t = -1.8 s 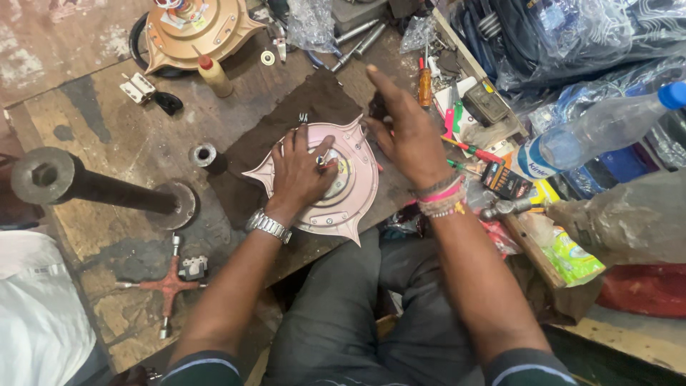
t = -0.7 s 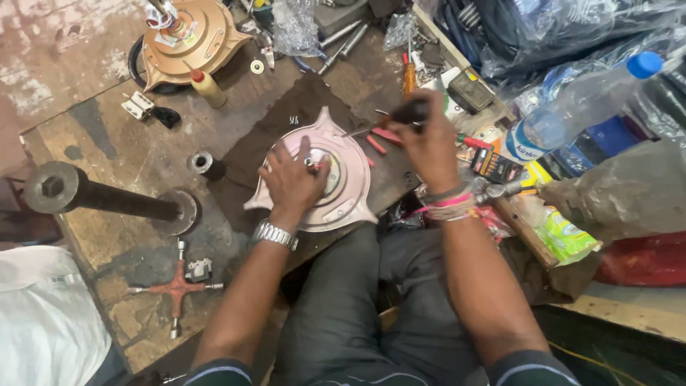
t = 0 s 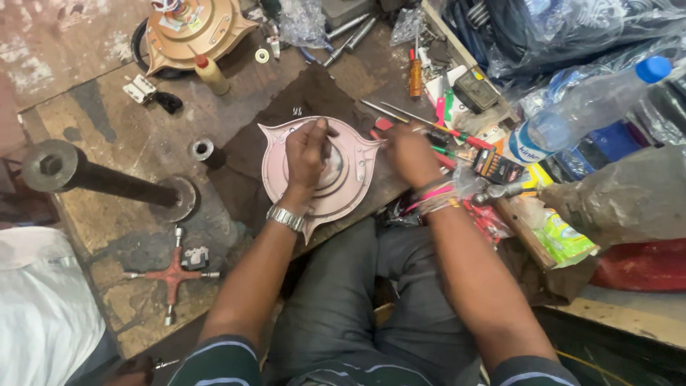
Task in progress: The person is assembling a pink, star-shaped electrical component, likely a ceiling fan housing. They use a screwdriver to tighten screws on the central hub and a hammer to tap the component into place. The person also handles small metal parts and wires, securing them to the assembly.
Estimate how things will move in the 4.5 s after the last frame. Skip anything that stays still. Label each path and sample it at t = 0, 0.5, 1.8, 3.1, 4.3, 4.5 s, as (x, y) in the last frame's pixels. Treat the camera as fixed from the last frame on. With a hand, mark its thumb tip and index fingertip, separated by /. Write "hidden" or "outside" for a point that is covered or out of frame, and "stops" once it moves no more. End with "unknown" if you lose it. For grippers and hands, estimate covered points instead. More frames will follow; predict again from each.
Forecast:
left hand: (319, 123)/(331, 137) (308, 97)/(317, 128) (318, 103)/(323, 135) (323, 110)/(328, 141) (319, 114)/(331, 144) (321, 117)/(333, 145)
right hand: (391, 143)/(388, 136) (341, 315)/(337, 316) (336, 309)/(321, 291) (338, 307)/(324, 289) (338, 295)/(321, 274) (339, 276)/(324, 254)

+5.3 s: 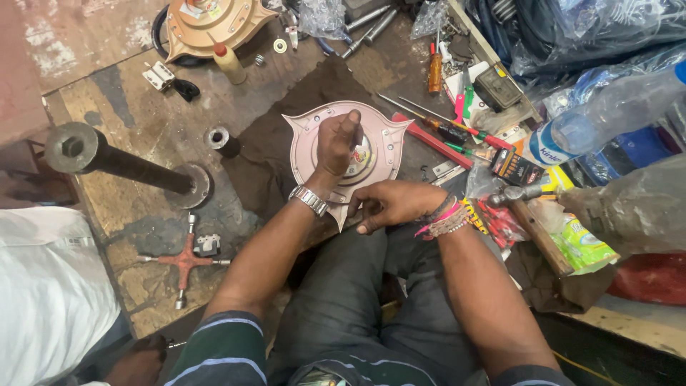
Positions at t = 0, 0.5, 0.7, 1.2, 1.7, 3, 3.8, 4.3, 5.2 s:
left hand: (353, 114)/(357, 142) (309, 138)/(308, 133) (323, 150)/(320, 142) (338, 155)/(333, 149) (324, 179)/(320, 178) (310, 175)/(311, 178) (299, 173)/(306, 181) (350, 177)/(356, 180) (339, 192)/(341, 195)
right hand: (361, 232)/(353, 218) (369, 183)/(370, 177) (372, 155)/(372, 155) (347, 182)/(344, 174) (366, 180)/(364, 173) (342, 170)/(349, 165) (366, 180)/(372, 183) (366, 186)/(365, 185) (378, 192)/(378, 190)

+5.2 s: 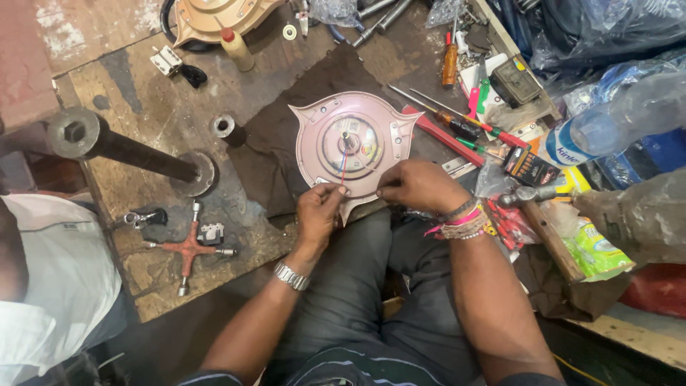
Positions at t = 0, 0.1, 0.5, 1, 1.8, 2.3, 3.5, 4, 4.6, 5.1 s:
red cross socket wrench: (190, 248) (190, 248) (190, 248) (190, 248) (190, 248) (190, 248) (168, 255) (172, 251) (230, 242) (230, 242)
small grey-white terminal connector: (211, 233) (211, 233) (211, 233) (211, 233) (233, 213) (245, 198) (258, 170) stops
left hand: (342, 190)/(345, 192) (339, 194)/(340, 197) (213, 204)/(212, 203) (193, 231)/(182, 225) (240, 222)/(228, 204) (250, 207)/(238, 187) (198, 214)/(190, 206) (190, 225)/(177, 228) (188, 198)/(177, 197) (192, 214)/(183, 210)
right hand: (382, 192)/(382, 189) (382, 189)/(382, 185) (383, 183)/(386, 178) (383, 185)/(386, 175) (384, 181)/(387, 173) (386, 174)/(390, 166) (387, 177)/(393, 165) (388, 180)/(393, 167) (389, 182)/(394, 168) (397, 164)/(399, 157)

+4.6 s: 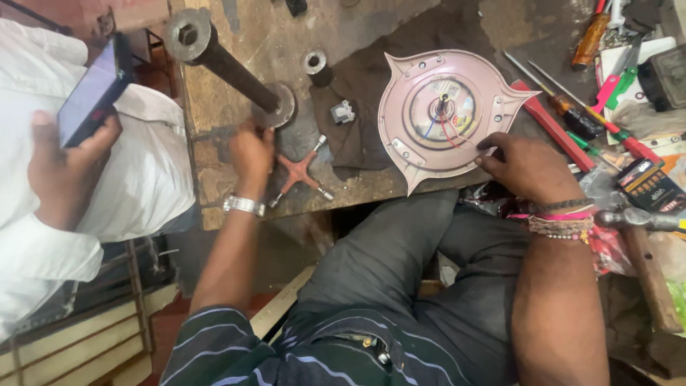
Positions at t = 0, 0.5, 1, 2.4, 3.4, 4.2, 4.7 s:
pink star-shaped fan motor housing: (445, 113) (452, 121) (459, 120) (457, 118) (457, 119) (459, 116) (457, 125)
left hand: (275, 130)/(265, 127) (272, 148)/(265, 143) (337, 132)/(331, 126) (461, 105)/(437, 105) (455, 114)/(448, 106) (450, 110)/(437, 102) (413, 130)/(412, 116)
right hand: (479, 160)/(488, 149) (496, 142)/(500, 136) (509, 118)/(516, 104) (568, 97)/(566, 88) (536, 160)/(545, 149) (477, 199)/(479, 190) (463, 211)/(466, 207)

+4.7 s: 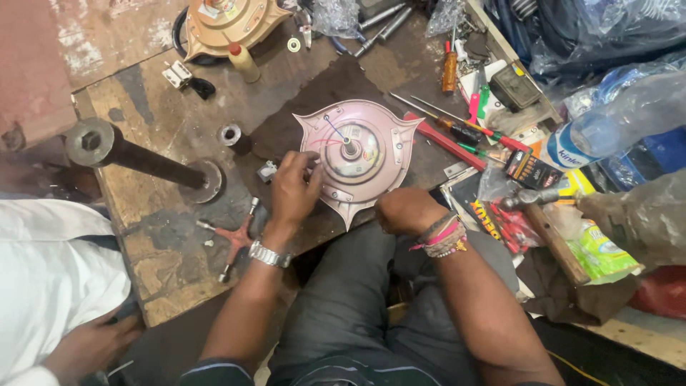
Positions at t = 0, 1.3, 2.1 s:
left hand: (322, 166)/(318, 154) (408, 303)/(409, 300) (392, 287)/(396, 281)
right hand: (391, 225)/(393, 221) (410, 180)/(416, 170) (404, 305)/(398, 289)

